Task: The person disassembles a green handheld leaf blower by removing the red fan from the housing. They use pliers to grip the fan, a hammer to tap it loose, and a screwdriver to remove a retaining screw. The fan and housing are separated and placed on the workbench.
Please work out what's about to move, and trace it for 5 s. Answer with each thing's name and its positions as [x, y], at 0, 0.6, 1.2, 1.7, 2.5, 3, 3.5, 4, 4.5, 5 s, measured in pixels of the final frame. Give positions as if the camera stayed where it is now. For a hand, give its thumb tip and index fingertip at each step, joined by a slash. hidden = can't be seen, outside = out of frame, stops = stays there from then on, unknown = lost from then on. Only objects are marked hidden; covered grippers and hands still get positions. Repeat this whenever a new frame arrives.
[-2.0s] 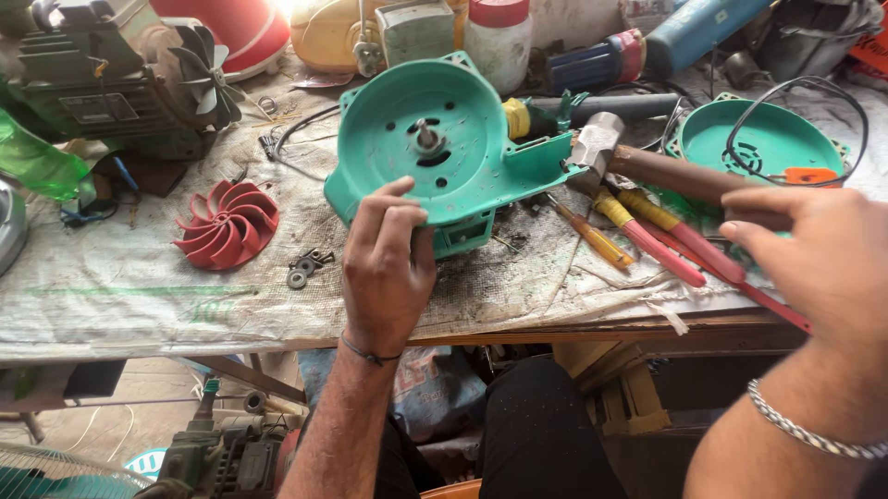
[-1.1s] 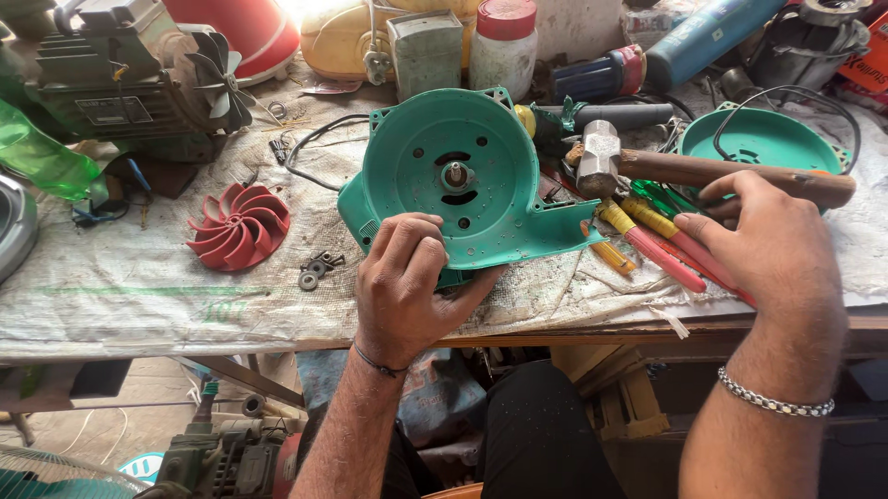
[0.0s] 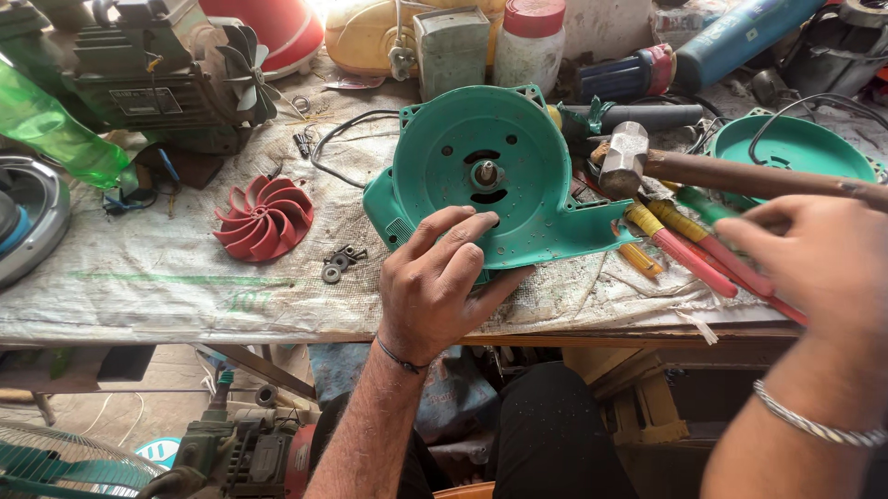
green blower body with motor shaft: [483, 184] [486, 182] [493, 183] [494, 183] [493, 165] [493, 156] [485, 157] [491, 162] stops
green-handled screwdriver: [698, 205] [794, 182] [656, 177] [580, 161] [524, 101] [531, 68] [510, 55] [511, 82] [517, 112] [500, 85]
left hand: [526, 266]/[480, 258] [529, 267]/[488, 256] [534, 269]/[478, 264] [537, 271]/[485, 259] [490, 209]/[479, 201] [472, 193]/[481, 170] [474, 199]/[474, 163] [492, 202]/[481, 165] [496, 208]/[482, 172] [494, 208]/[481, 199]
right hand: [728, 233]/[754, 227] [825, 168]/[826, 175] [688, 183]/[729, 136] [564, 182]/[646, 118] [549, 11]/[539, 16] outside outside outside/[515, 9] outside/[490, 6] outside

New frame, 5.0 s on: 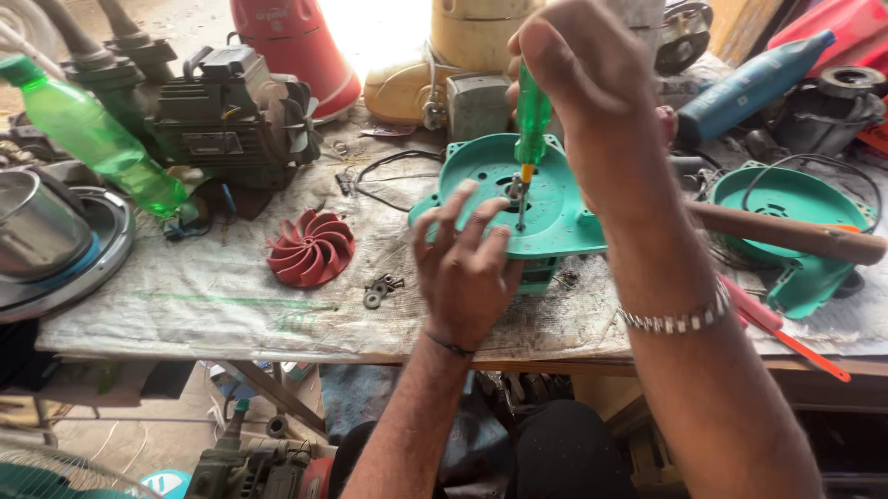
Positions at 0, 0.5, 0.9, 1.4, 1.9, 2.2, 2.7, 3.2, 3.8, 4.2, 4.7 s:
green-handled screwdriver: [531, 136] [535, 138] [543, 124] [545, 124] [556, 119] [546, 121] [551, 124] [569, 121] [554, 124] [590, 73] [563, 73]
left hand: [515, 241]/[503, 232] [514, 245]/[517, 215] [520, 244]/[515, 213] [524, 244]/[517, 213] [522, 246]/[510, 208] [523, 249]/[508, 200] [527, 249]/[512, 199] [524, 247]/[512, 200] [552, 259]/[514, 201] [558, 254]/[529, 221] [560, 258]/[530, 232]
right hand: [547, 37]/[524, 60] [528, 119]/[529, 54] [525, 139]/[539, 49] [514, 146]/[536, 57] [523, 131]/[545, 31] [507, 140]/[543, 39] [518, 150]/[568, 50] [537, 138]/[582, 29] [531, 138]/[566, 38] [595, 39]/[604, 25] [558, 69]/[593, 49]

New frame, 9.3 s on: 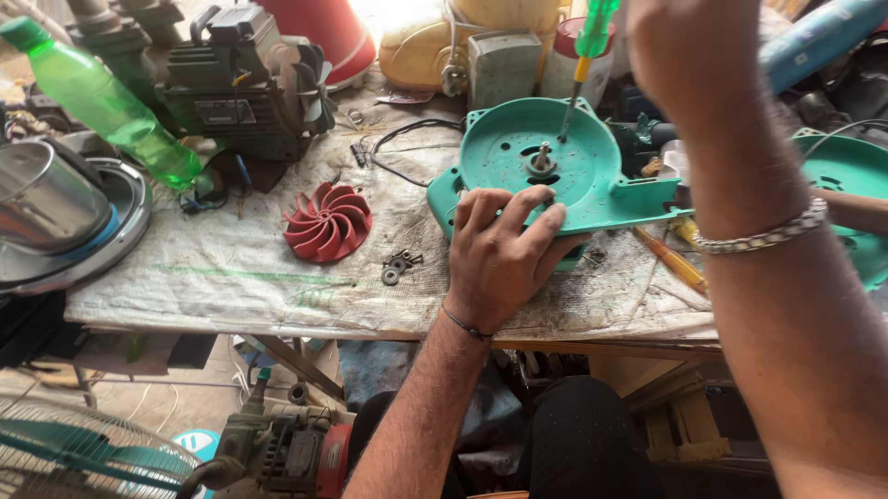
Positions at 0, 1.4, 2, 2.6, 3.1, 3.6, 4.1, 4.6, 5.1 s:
green-handled screwdriver: hidden [591, 40] [587, 36] [556, 120] [551, 128] [630, 198] [582, 350] [625, 398] [712, 373]
dark housing screw: hidden hidden hidden hidden hidden [553, 178] [527, 282] [549, 331] [623, 305]
dark housing screw: hidden hidden hidden hidden hidden hidden [546, 278] [572, 328] [648, 300]
left hand: [583, 239]/[557, 211] [586, 235]/[559, 199] [586, 234]/[558, 199] [589, 233]/[555, 195] [531, 215]/[543, 207] [545, 205]/[546, 186] [443, 297]/[438, 275] [398, 296]/[384, 282] [394, 291]/[393, 277]

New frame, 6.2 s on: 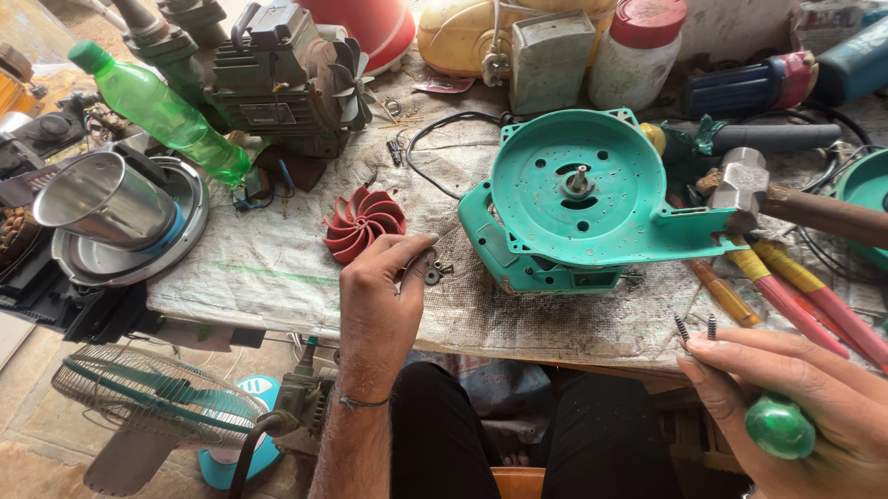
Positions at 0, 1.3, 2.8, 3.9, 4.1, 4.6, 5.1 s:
green-handled screwdriver: [777, 423] [743, 410] [494, 259] [794, 357] [781, 357] [772, 354] [768, 354]
dark housing screw: [681, 328] [653, 328] [468, 239] [429, 235] stops
dark housing screw: [712, 328] [677, 328] hidden [439, 238] stops
small metal ring washer: [430, 247] [435, 226] stops
flat metal washer: [431, 277] [431, 277] [431, 277] [427, 273] [419, 271] [390, 248] [362, 219]
left hand: [428, 256]/[432, 236] [435, 277]/[426, 254] [461, 236]/[465, 231] [438, 276]/[435, 265] [418, 271]/[418, 262] [384, 249]/[390, 240] [361, 214]/[360, 204]
right hand: [695, 371]/[708, 342] [665, 364]/[677, 338] [473, 264]/[483, 241] [707, 321]/[739, 295] [700, 324]/[729, 298] [692, 323]/[718, 298] [692, 325]/[718, 297]

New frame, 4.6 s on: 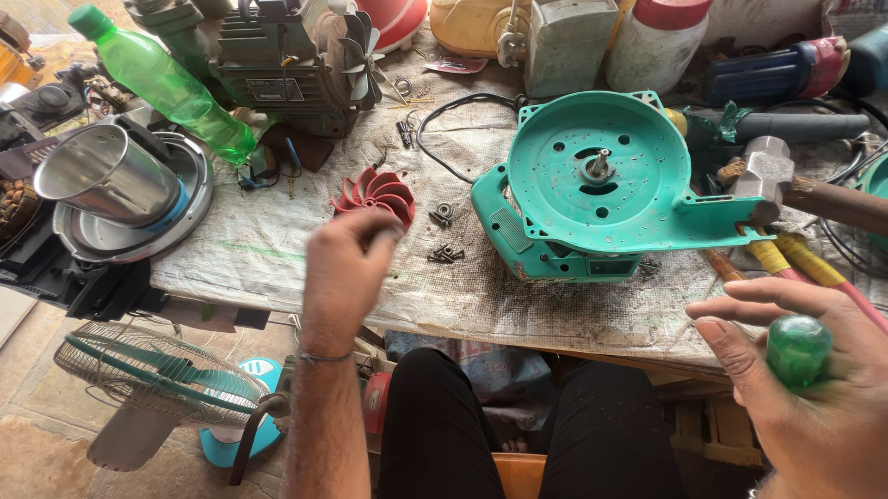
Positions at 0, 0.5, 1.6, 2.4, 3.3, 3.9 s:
green-handled screwdriver: [796, 351] [792, 351] [774, 352] [769, 353] [804, 335] [853, 175]
flat metal washer: [395, 231] [367, 200] hidden hidden hidden [326, 197]
left hand: [389, 232]/[395, 223] [366, 196]/[364, 185] [403, 231]/[393, 202] [388, 206]/[385, 200] [398, 170]/[394, 164] [622, 263]/[526, 131]
right hand: [712, 316]/[740, 291] [711, 318]/[741, 290] [701, 324]/[729, 293] [693, 330]/[717, 293] [738, 322]/[762, 295] outside

